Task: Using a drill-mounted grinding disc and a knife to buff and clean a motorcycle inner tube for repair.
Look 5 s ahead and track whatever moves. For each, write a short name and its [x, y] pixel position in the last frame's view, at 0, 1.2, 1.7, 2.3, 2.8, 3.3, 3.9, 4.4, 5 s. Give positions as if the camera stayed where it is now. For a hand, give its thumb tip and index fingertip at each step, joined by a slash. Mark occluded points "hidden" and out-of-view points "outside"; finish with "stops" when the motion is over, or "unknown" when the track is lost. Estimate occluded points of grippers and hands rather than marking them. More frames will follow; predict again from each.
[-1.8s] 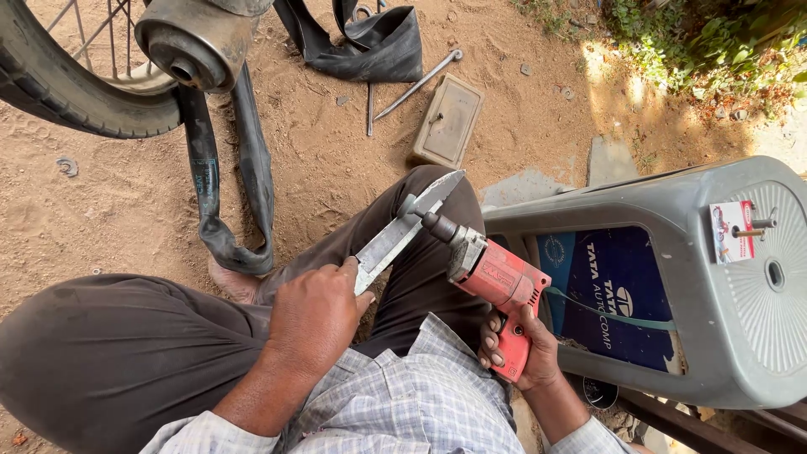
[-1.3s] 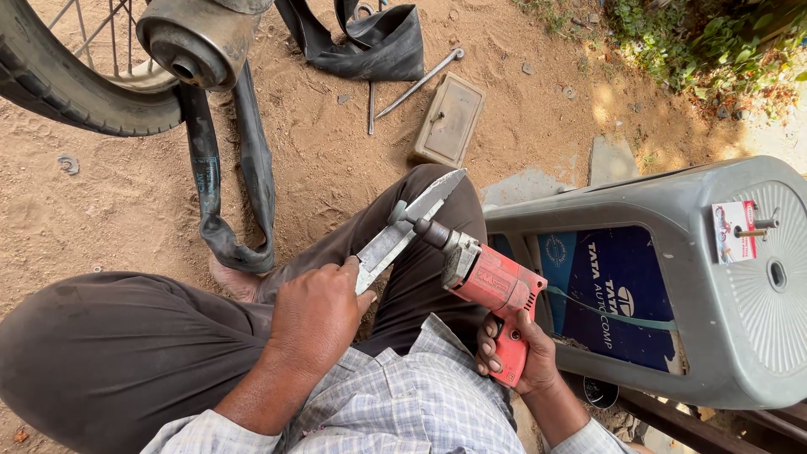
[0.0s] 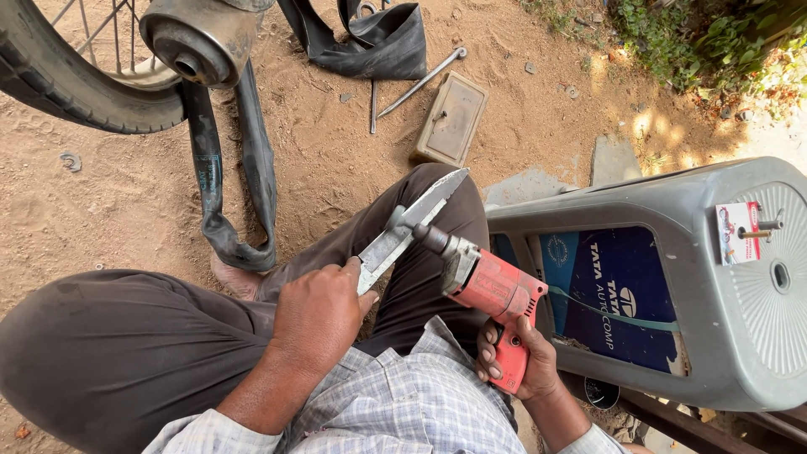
red electric drill with grinding disc: [493, 286] [499, 280] [504, 277] [500, 280] [495, 285] [490, 288] [507, 270] [507, 267] [519, 255]
right hand: [529, 318]/[495, 338] [532, 312]/[498, 330] [535, 308]/[503, 326] [534, 312]/[501, 330] [531, 318]/[497, 336] [526, 321]/[493, 340] [539, 300]/[504, 317] [539, 298]/[506, 312] [547, 287]/[512, 296]

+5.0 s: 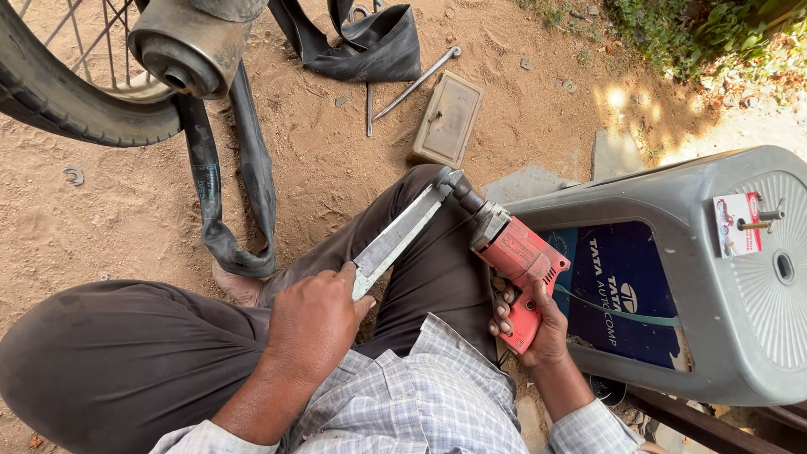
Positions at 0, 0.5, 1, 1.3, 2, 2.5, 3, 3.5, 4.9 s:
red electric drill with grinding disc: [517, 251] [519, 250] [512, 255] [514, 253] [509, 258] [503, 263] [502, 266] [505, 265] [563, 255]
long steel knife: [395, 236] [396, 236] [395, 236] [394, 236] [395, 237] [391, 236] [392, 236] [393, 237] [371, 210]
left hand: [372, 306]/[348, 269] [372, 306]/[348, 277] [370, 307]/[348, 268] [370, 306]/[345, 279] [370, 308]/[345, 280] [368, 309]/[345, 272] [369, 309]/[347, 275] [368, 309]/[346, 273] [352, 270]/[338, 292]
right hand: [546, 283]/[511, 293] [547, 280]/[513, 292] [542, 285]/[509, 296] [544, 284]/[509, 296] [540, 287]/[507, 300] [535, 292]/[502, 307] [534, 297]/[503, 313] [537, 295]/[502, 310] [597, 299]/[551, 285]

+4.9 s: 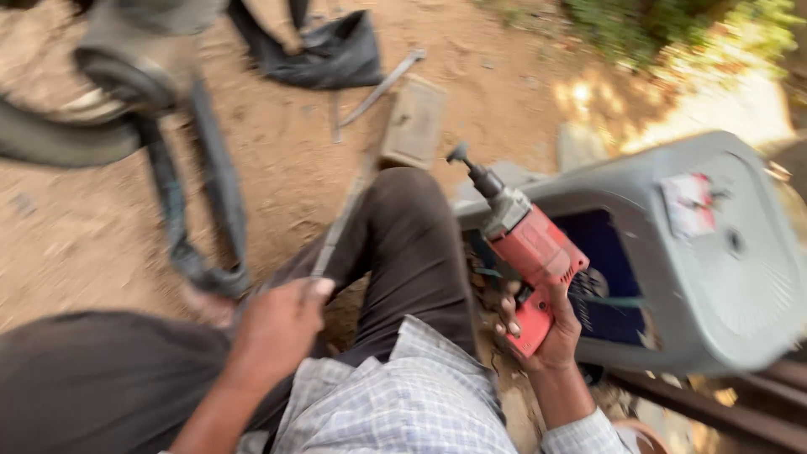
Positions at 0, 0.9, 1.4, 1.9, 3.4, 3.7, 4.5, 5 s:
red electric drill with grinding disc: [531, 246] [528, 232] [503, 261] [510, 252] outside [791, 247] [753, 289] [753, 289]
long steel knife: [340, 221] [364, 220] [362, 221] [357, 217] [345, 212] [337, 210] [368, 216] [354, 218]
left hand: [326, 281]/[316, 305] [326, 274]/[340, 294] [324, 275]/[339, 294] [315, 273]/[333, 294] [303, 266]/[312, 284] [299, 264]/[310, 283] [322, 267]/[335, 296] [318, 299]/[320, 321]
right hand: [566, 285]/[523, 276] [564, 275]/[518, 276] [542, 297]/[498, 309] [548, 290]/[503, 303] outside/[795, 294] outside/[763, 249] [779, 344]/[754, 343] [379, 238]/[365, 239]

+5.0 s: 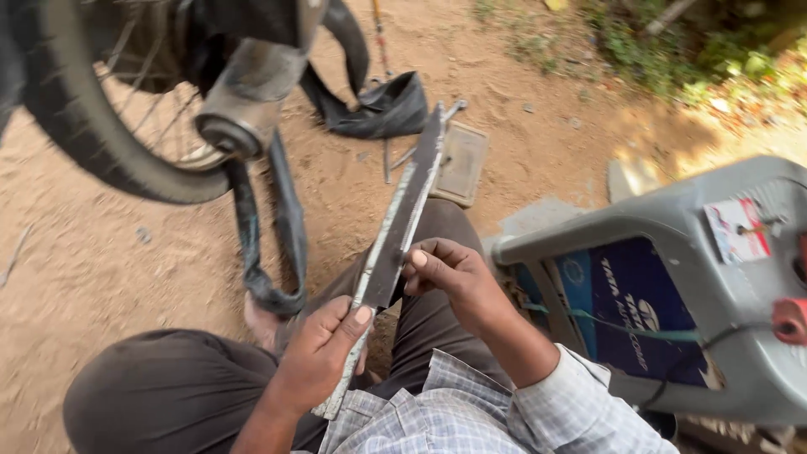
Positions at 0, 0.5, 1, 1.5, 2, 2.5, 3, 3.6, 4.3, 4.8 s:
long steel knife: [395, 240] [365, 288] [346, 326] [290, 331] [275, 290] [359, 273] [366, 229] [356, 232] [375, 242] [349, 229]
black rubber inner tube: [250, 240] [250, 240] [250, 240] [250, 240] [250, 240] [250, 240] [213, 264] [127, 242] [72, 229] [128, 258]
left hand: [364, 311]/[365, 334] [346, 368]/[344, 393] [324, 420]/[324, 446] [269, 428]/outside [277, 376]/[276, 390] [252, 294]/[267, 301] [208, 288]/[222, 293] [53, 253]/[57, 237] outside [32, 283]/[72, 255]
right hand: [418, 256]/[405, 258] [392, 257]/[392, 261] [422, 162]/[418, 173] [314, 247]/[319, 256] [302, 351]/[299, 369] [360, 300]/[346, 302] [354, 297]/[342, 292] [349, 334]/[335, 321] [365, 343]/[352, 332] [352, 337]/[335, 325]

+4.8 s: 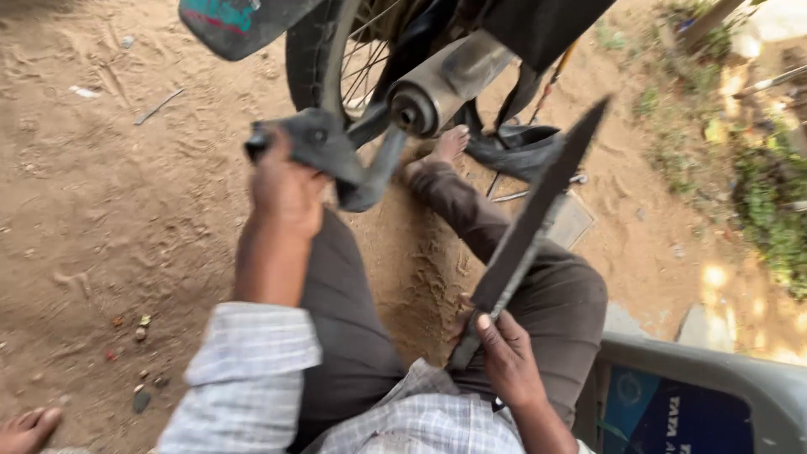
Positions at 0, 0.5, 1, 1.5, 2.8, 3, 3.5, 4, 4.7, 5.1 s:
long steel knife: [530, 230] [475, 205] [464, 178] [457, 137] [437, 140] [440, 149] [450, 174] [458, 205] [414, 105] [418, 121]
black rubber inner tube: [330, 149] [330, 161] [376, 164] [380, 134] [400, 132] [401, 135] [401, 136] [398, 133] [393, 126] [398, 131]
left hand: [273, 129]/[300, 123] [286, 144]/[303, 134] [384, 162]/[397, 165] [412, 152]/[412, 176] [375, 120]/[407, 129] [372, 121]/[395, 131] [374, 122]/[396, 127] [377, 120]/[394, 129] [370, 111]/[401, 112] [375, 109]/[396, 104]
right hand: [481, 322]/[462, 303] [467, 299]/[446, 290] [462, 263]/[445, 263] [473, 216]/[462, 221] [473, 213]/[481, 229] [476, 220]/[483, 237] [481, 245]/[485, 261] [482, 268]/[484, 283] [452, 172]/[452, 185] [456, 189]/[454, 171]

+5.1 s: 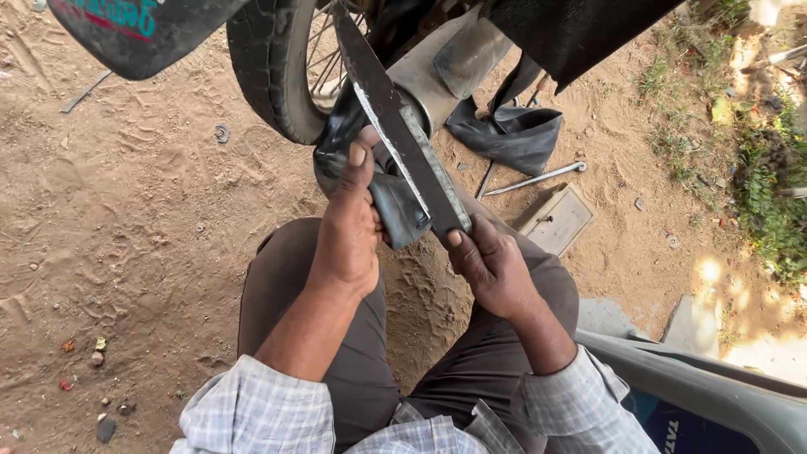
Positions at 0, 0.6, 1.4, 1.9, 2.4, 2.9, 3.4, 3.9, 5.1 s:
long steel knife: [407, 148] [425, 174] [439, 217] [444, 248] [434, 206] [430, 174] [434, 209] [436, 238] [404, 225]
left hand: [353, 156]/[380, 129] [359, 158]/[383, 136] [355, 157]/[377, 132] [352, 153]/[380, 134] [348, 153]/[382, 139] [344, 153]/[376, 130] [348, 156]/[377, 134] [347, 156]/[374, 135] [331, 158]/[357, 146]
right hand: [452, 235]/[449, 209] [457, 258]/[463, 273] [456, 292]/[453, 302] [459, 311]/[454, 321] [458, 283]/[455, 298] [442, 261]/[436, 271] [444, 289]/[440, 298] [446, 309]/[443, 320] [423, 315]/[438, 308]

